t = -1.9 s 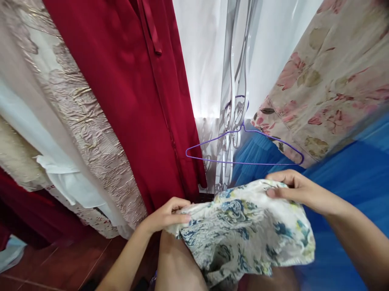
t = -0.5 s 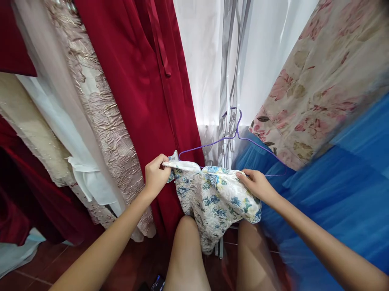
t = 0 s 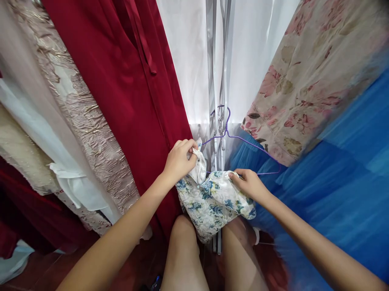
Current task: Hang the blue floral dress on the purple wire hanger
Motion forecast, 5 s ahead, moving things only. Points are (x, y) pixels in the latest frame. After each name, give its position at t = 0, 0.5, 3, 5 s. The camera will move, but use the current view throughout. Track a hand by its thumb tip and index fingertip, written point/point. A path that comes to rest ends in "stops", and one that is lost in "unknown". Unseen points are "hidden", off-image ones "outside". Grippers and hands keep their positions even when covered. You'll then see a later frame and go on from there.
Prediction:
blue floral dress: (213, 200) (215, 197) (232, 192) hidden
purple wire hanger: (230, 152) (231, 151) (226, 141) hidden
right hand: (230, 174)/(239, 183) (242, 175)/(237, 169) unknown

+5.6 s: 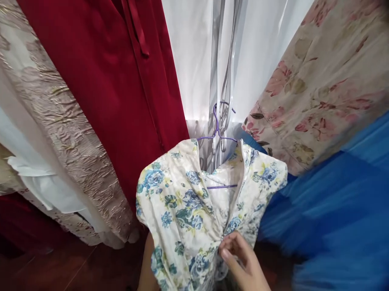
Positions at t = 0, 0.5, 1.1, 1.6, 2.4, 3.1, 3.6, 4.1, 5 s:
blue floral dress: (201, 218) (197, 216) (210, 200) (208, 205) (212, 205) (214, 186) (214, 221) (225, 259) (229, 227)
right hand: (226, 251)/(224, 250) (223, 246)/(221, 266) (217, 256)/(219, 277) (229, 224)/(222, 239) (227, 179)/(221, 189) (232, 201)/(231, 212) (220, 242)/(222, 257) (237, 250)/(227, 248) (253, 157)/(255, 165)

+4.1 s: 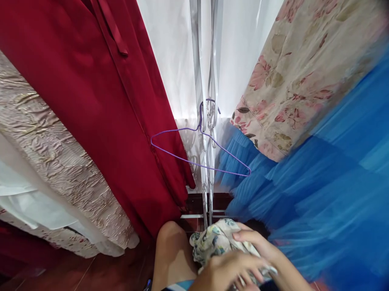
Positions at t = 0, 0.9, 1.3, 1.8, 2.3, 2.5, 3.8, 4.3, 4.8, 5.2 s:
blue floral dress: (222, 242) (223, 215) (207, 202) (204, 187) (211, 198) (213, 208) hidden hidden (209, 194) (210, 190)
purple wire hanger: (201, 150) (201, 150) (198, 150) (202, 142) (203, 143) (203, 143) hidden hidden (218, 146) (218, 146)
left hand: outside/(270, 270) (206, 234)/(202, 232) (163, 205)/(163, 204) (154, 139)/(152, 132) (162, 151)/(163, 152) (167, 153)/(170, 153) unknown
right hand: (231, 233)/(223, 233) (240, 148)/(243, 156) (225, 142)/(227, 149) (224, 145)/(223, 148) (249, 146)/(248, 151) (259, 157)/(258, 163) unknown

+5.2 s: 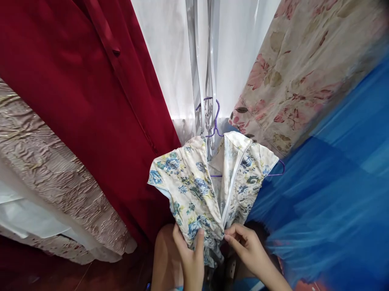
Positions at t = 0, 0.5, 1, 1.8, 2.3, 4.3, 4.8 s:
blue floral dress: (210, 194) (213, 189) (206, 198) (214, 192) (211, 191) (201, 242) (234, 256)
left hand: (201, 231)/(184, 220) (226, 242)/(228, 238) (215, 262)/(226, 253) (215, 150)/(216, 155) (147, 172)/(151, 176) (250, 253)/(259, 248) (227, 268)/(229, 258)
right hand: (227, 235)/(226, 242) (229, 239)/(232, 245) (222, 147)/(228, 152) (220, 160)/(219, 164) (216, 197)/(218, 202) (212, 204)/(210, 232) unknown

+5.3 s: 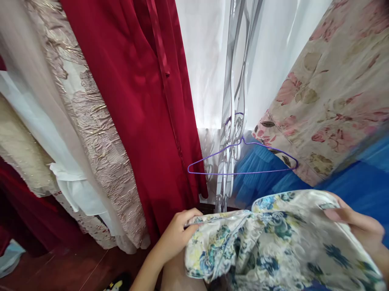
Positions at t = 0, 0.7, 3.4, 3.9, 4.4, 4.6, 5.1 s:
blue floral dress: (270, 242) (222, 209) hidden (209, 212) (209, 207) (217, 202) (217, 201)
purple wire hanger: (243, 158) (243, 158) hidden hidden (227, 161) stops
left hand: (201, 222)/(205, 225) (202, 159)/(210, 158) unknown
right hand: (321, 204)/(304, 203) (257, 190)/(246, 187) unknown

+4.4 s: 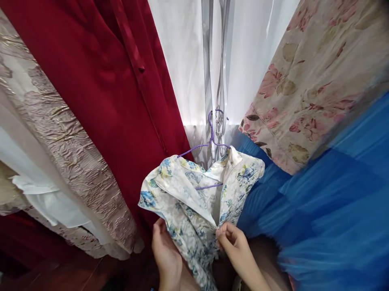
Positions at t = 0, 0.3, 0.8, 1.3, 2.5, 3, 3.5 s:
blue floral dress: (198, 206) (206, 200) (206, 200) (205, 205) (215, 210) (220, 247) (257, 252)
left hand: (157, 225)/(165, 216) (196, 234)/(196, 228) (219, 235)/(220, 244) (202, 243)/(207, 246) (180, 178)/(181, 182) outside/(292, 287) (230, 262)/(228, 261)
right hand: (217, 229)/(221, 241) (220, 235)/(226, 249) (223, 217)/(226, 231) (219, 160)/(217, 167) (215, 234)/(221, 241) (227, 234)/(220, 229) (274, 218)/(259, 207)

